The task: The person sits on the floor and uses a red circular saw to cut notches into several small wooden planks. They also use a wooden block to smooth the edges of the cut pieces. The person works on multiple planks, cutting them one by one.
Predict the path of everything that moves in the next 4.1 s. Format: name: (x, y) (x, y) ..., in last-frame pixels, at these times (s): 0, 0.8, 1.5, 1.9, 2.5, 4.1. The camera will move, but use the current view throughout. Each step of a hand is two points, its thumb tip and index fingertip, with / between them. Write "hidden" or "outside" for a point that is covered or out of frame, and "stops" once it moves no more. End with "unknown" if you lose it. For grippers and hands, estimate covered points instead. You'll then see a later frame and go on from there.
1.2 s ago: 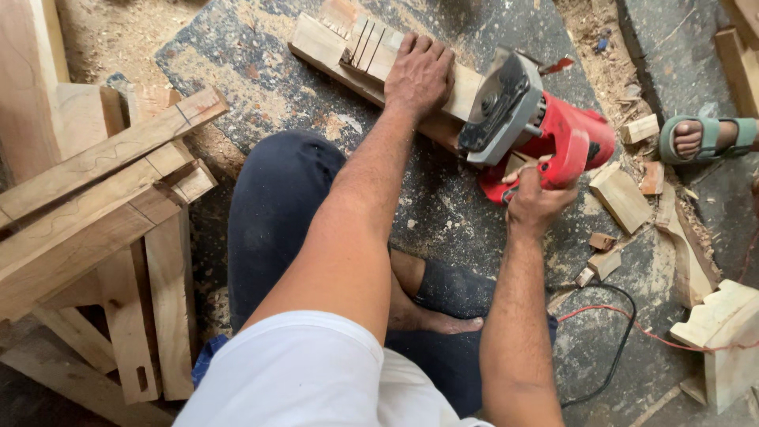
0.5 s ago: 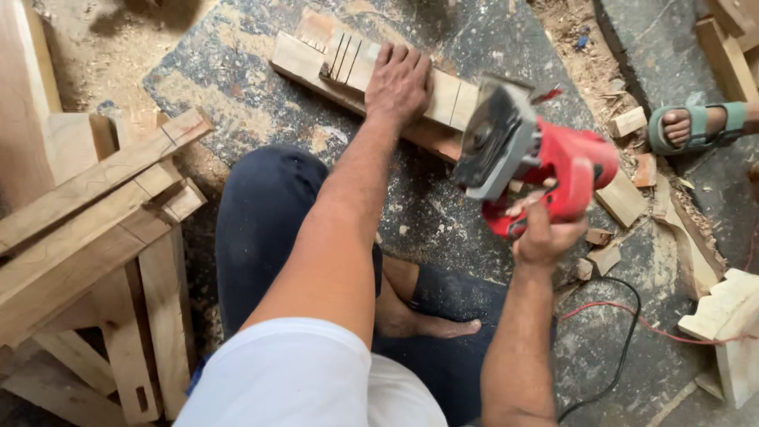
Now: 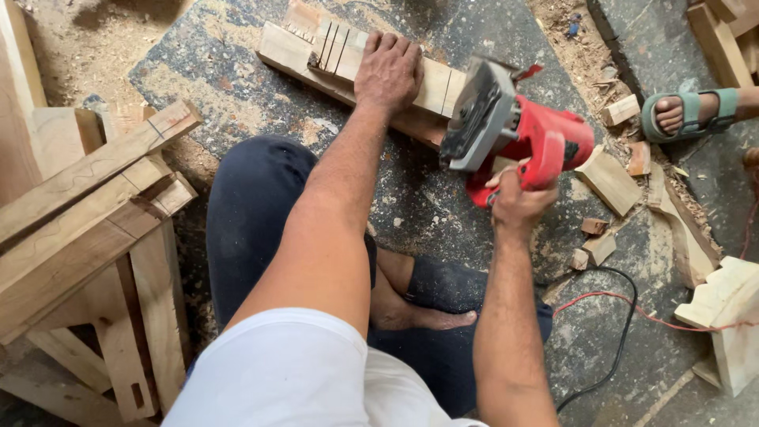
red circular saw: (512, 130) (544, 212) (554, 227) (576, 207) (581, 234) (581, 234)
small notched wooden plank: (389, 69) (377, 69) (445, 58) (405, 107) (402, 81) hidden
left hand: (419, 59)/(409, 54) (404, 55)/(396, 53) (414, 101)/(425, 46) (415, 103)/(410, 59) (395, 54)/(407, 60) outside
right hand: (511, 169)/(514, 164) (552, 263)/(557, 248) (593, 243)/(585, 245) (615, 247)/(596, 228) (463, 266)/(467, 259) (424, 364)/(433, 351)

